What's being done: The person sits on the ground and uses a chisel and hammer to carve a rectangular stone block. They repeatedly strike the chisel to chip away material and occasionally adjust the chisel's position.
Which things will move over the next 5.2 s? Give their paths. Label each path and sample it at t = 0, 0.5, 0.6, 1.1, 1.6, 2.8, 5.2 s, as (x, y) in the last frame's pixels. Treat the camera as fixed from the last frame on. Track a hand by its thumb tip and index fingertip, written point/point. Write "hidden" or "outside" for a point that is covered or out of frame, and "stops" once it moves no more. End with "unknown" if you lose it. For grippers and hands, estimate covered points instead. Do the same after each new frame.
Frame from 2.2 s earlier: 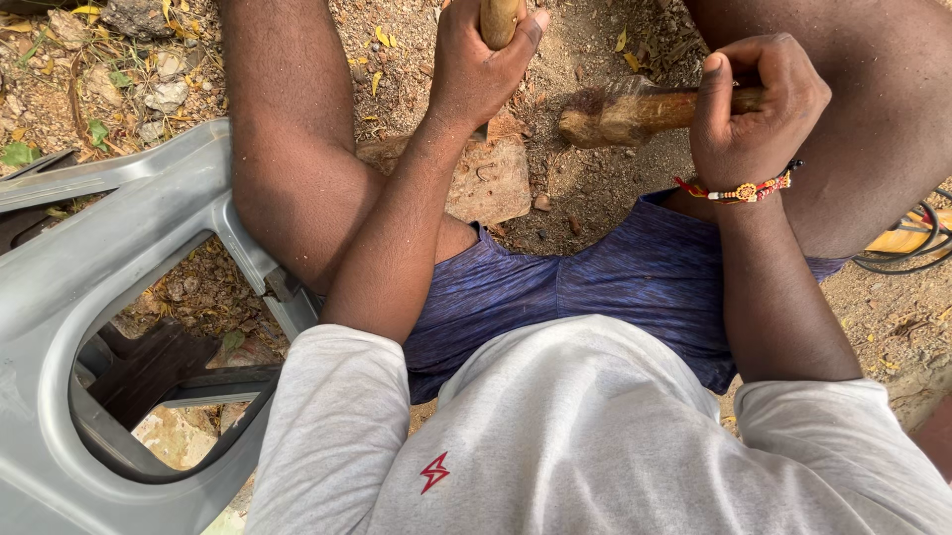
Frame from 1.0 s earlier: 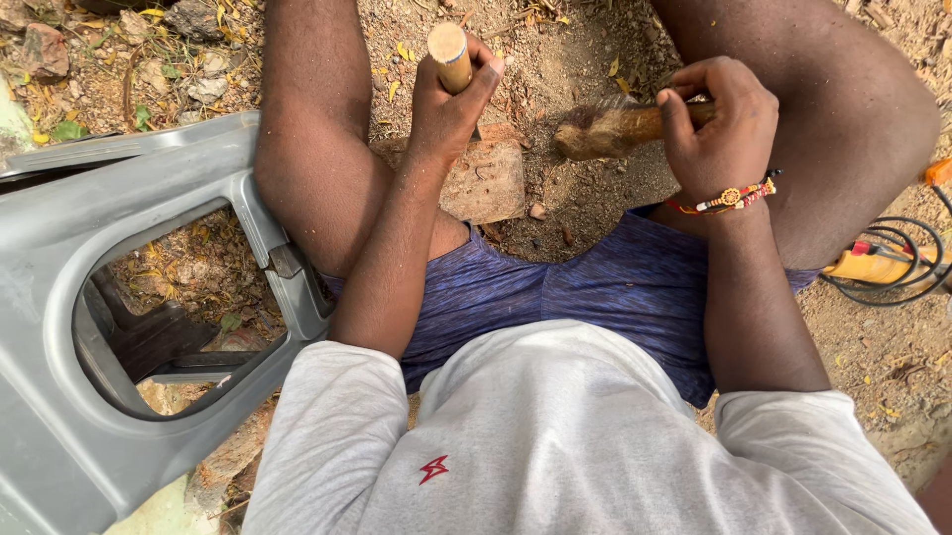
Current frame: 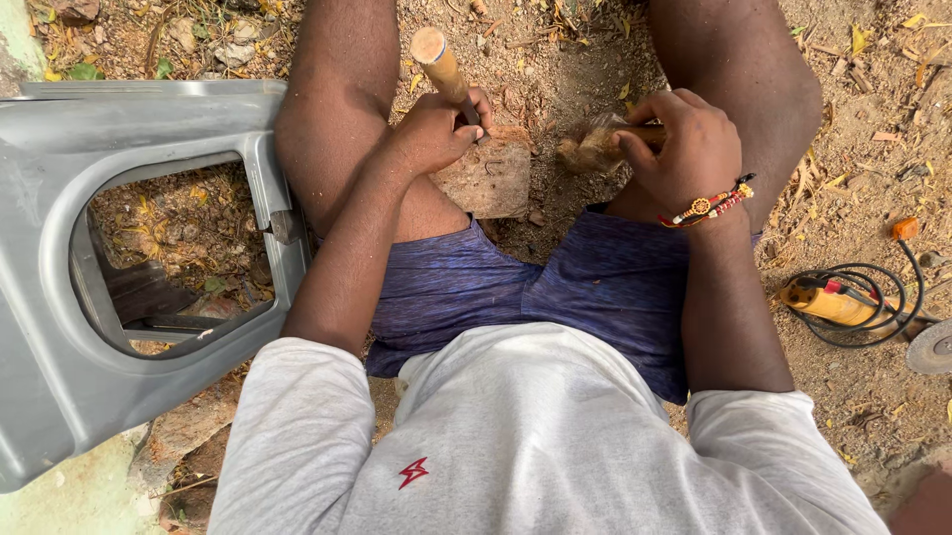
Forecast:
wooden-handled chisel: (451, 83) (466, 78) (464, 78) (459, 76) (461, 78) (468, 90) (477, 64)
wooden mallet: (617, 144) (621, 163) (617, 162) (619, 118) (814, 71) (583, 31) hidden
left hand: (472, 131)/(484, 125) (485, 134)/(484, 127) (484, 134)/(485, 126) (485, 132)/(483, 126) (482, 133)/(481, 126) (480, 134)/(484, 130) (497, 114)/(488, 111)
right hand: (619, 137)/(638, 123) (638, 186)/(667, 166) (627, 195)/(659, 174) (671, 133)/(652, 124) (750, 150)/(760, 55) (627, 78)/(654, 57) (589, 52)/(607, 45)

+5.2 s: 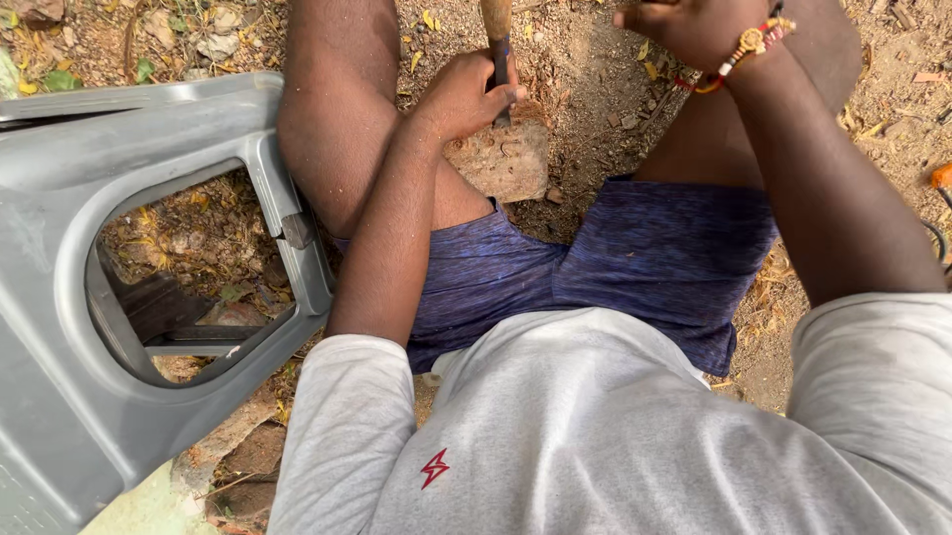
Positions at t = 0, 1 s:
right hand: (624, 16)/(644, 8) (607, 104)/(614, 104)

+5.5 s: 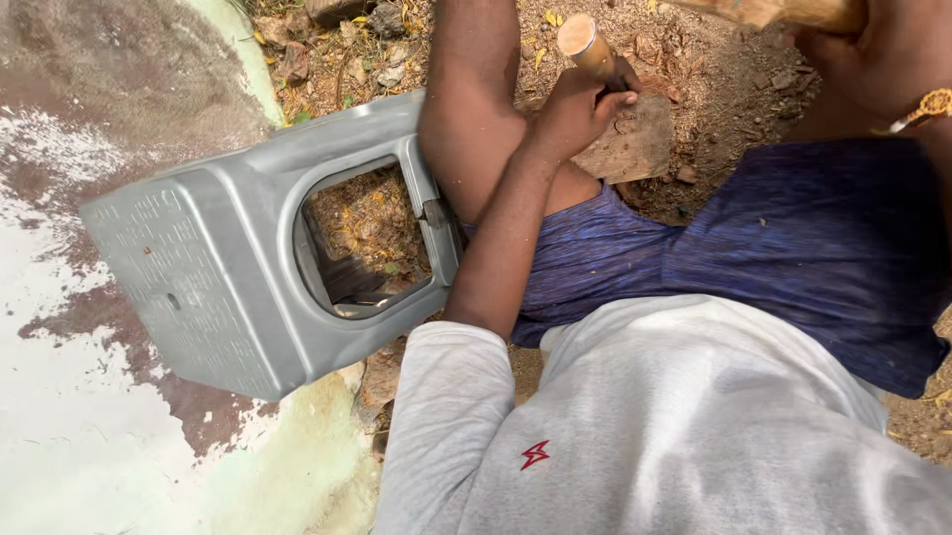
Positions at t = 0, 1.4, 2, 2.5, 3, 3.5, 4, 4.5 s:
wooden-handled chisel: (599, 64) (595, 64) (600, 55) (641, 59) (629, 83) (617, 25) (630, 46) (634, 64)
wooden mallet: hidden (712, 1) outside outside (849, 13) (816, 27) (795, 38) hidden
left hand: (633, 98)/(627, 91) (626, 96)/(621, 98) (634, 96)/(627, 97) (647, 102)/(630, 98) (641, 105)/(631, 97) (633, 76)/(625, 79) (637, 101)/(633, 84) (634, 105)/(628, 88)

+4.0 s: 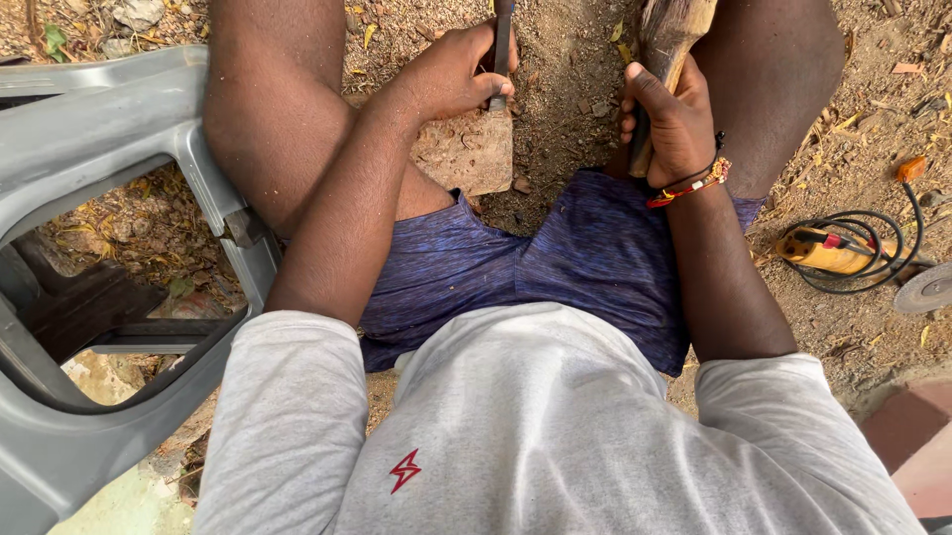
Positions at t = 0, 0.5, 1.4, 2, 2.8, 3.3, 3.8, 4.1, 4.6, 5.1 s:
wooden-handled chisel: (504, 18) (507, 37) (529, 48) (503, 46) (491, 13) (495, 26) (552, 55) (534, 71) (527, 80) (529, 81)
wooden mallet: (665, 52) hidden hidden hidden (655, 34) (612, 61) (808, 163) (759, 213) (742, 211) (763, 217)
left hand: (511, 85)/(507, 64) (507, 86)/(501, 65) (531, 87)/(524, 72) (510, 89)/(500, 73) (508, 85)/(500, 73) (494, 96)/(489, 81) (507, 100)/(506, 79) (516, 98)/(517, 80) (516, 96)/(504, 83) (510, 101)/(506, 85)
right hand: (634, 68)/(642, 60) outside (611, 33)/(646, 2) (635, 37)/outside (611, 83)/(640, 55) (586, 78)/(595, 68) (766, 146)/(776, 150) (797, 163)/(771, 189) (785, 167)/(757, 192) (803, 191)/(773, 205)

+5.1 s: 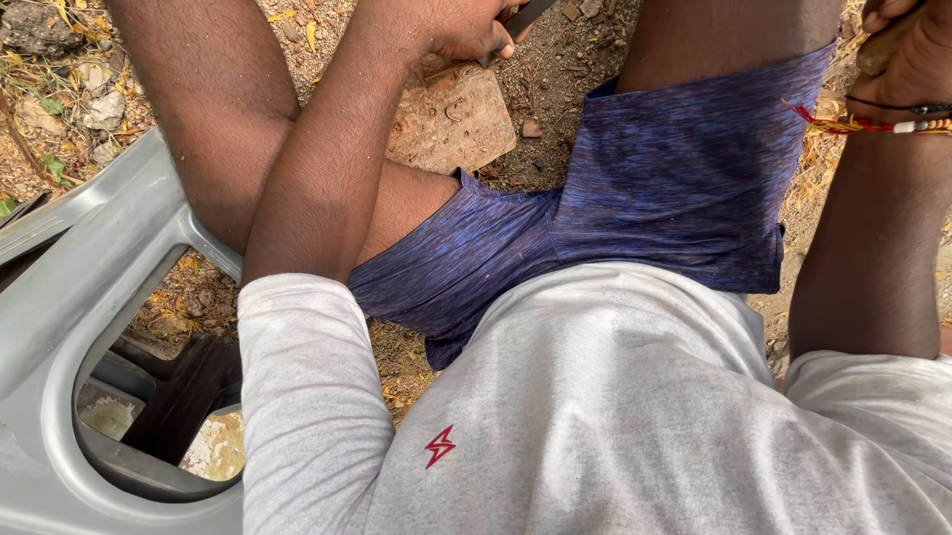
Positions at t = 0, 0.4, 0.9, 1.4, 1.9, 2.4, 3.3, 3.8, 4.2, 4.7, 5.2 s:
wooden-handled chisel: (528, 15) (539, 3) (547, 7) outside outside outside outside outside outside outside outside
wooden mallet: (881, 48) (824, 15) (882, 19) (946, 1) (769, 6) outside outside outside outside outside outside
left hand: (515, 49)/(504, 29) (512, 62)/(522, 23) (506, 61)/(513, 25) (507, 59)/(509, 33) (505, 55)/(504, 32) (503, 62)/(502, 43) (502, 61)/(500, 44) (502, 94)/(498, 84) (496, 13)/outside (500, 55)/(491, 42) (501, 58)/(488, 52)
right hand: outside/(893, 25) (817, 26)/(836, 20) (794, 34)/(847, 8) (802, 19)/outside (755, 41)/outside (782, 10)/outside (755, 25)/outside (738, 37)/outside (749, 28)/outside (759, 19)/outside (759, 20)/outside

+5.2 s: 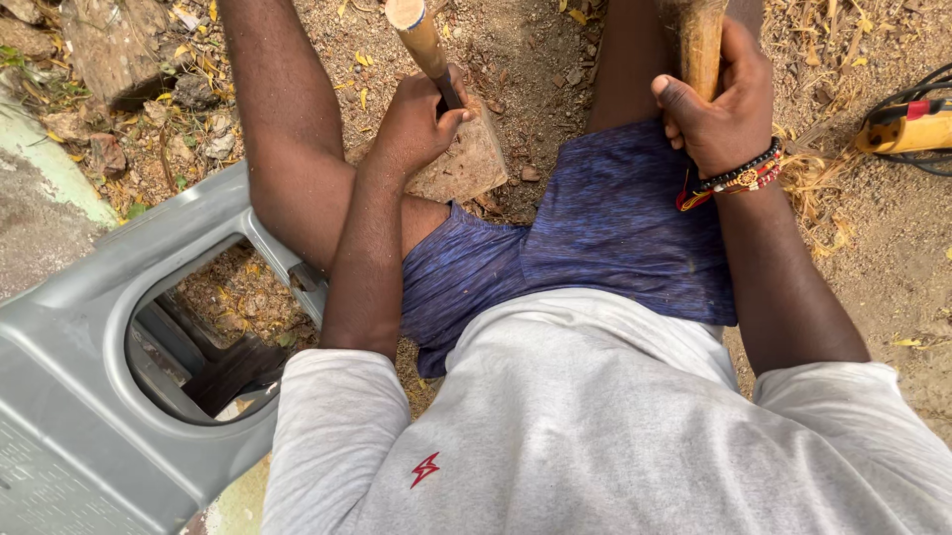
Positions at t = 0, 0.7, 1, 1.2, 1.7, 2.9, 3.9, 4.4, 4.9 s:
wooden-handled chisel: (430, 56) (434, 82) (437, 86) (428, 35) (456, 26) (561, 53) (572, 61) (568, 61) (580, 64)
wooden mallet: (701, 33) (684, 40) (549, 0) outside outside outside (800, 9) (758, 49) hidden
left hand: (471, 112)/(460, 107) (475, 121)/(465, 112) (471, 122)/(468, 112) (468, 103)/(464, 91) (479, 82)/(467, 60) (515, 102)/(517, 89) (511, 103)/(520, 103) (511, 104)/(522, 97) (518, 107)/(530, 98)
right hand: (658, 78)/(685, 27) outside (619, 8)/outside (659, 66)/(683, 15) (725, 6)/(728, 4) outside/(711, 3) (722, 62)/(773, 35) (694, 106)/(737, 55) (752, 84)/(799, 63)

